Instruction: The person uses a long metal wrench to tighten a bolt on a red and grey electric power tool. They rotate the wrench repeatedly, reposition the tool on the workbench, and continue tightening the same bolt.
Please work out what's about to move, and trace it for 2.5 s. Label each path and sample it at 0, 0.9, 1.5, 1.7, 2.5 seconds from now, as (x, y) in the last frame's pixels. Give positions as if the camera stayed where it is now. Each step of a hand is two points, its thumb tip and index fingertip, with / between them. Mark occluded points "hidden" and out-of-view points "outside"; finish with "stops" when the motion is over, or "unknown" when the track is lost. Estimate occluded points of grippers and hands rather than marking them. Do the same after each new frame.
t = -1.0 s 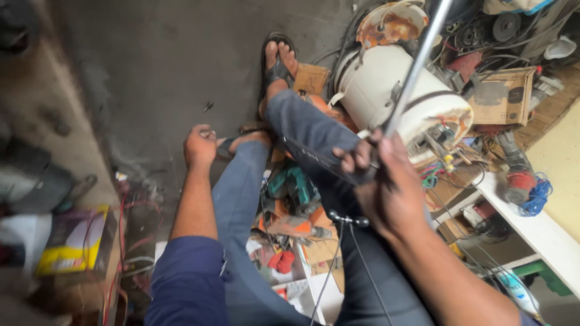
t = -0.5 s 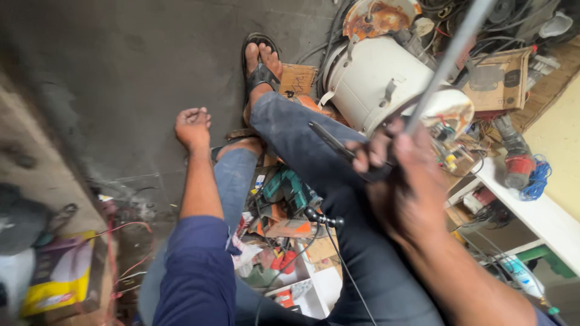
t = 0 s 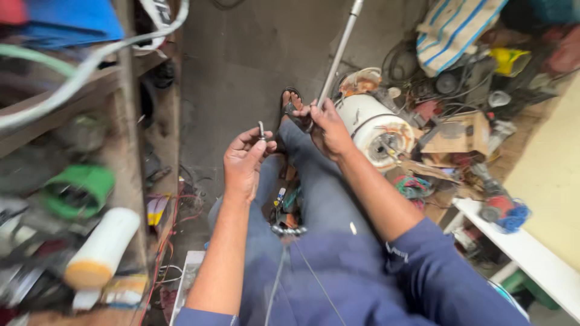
long L-shaped metal socket wrench: (333, 72) (296, 267) hidden outside outside
small dark metal bolt: (262, 130) outside outside stops
left hand: (264, 141)/(263, 128) outside outside outside outside
right hand: (309, 101)/(307, 96) (273, 282)/(266, 268) outside outside unknown

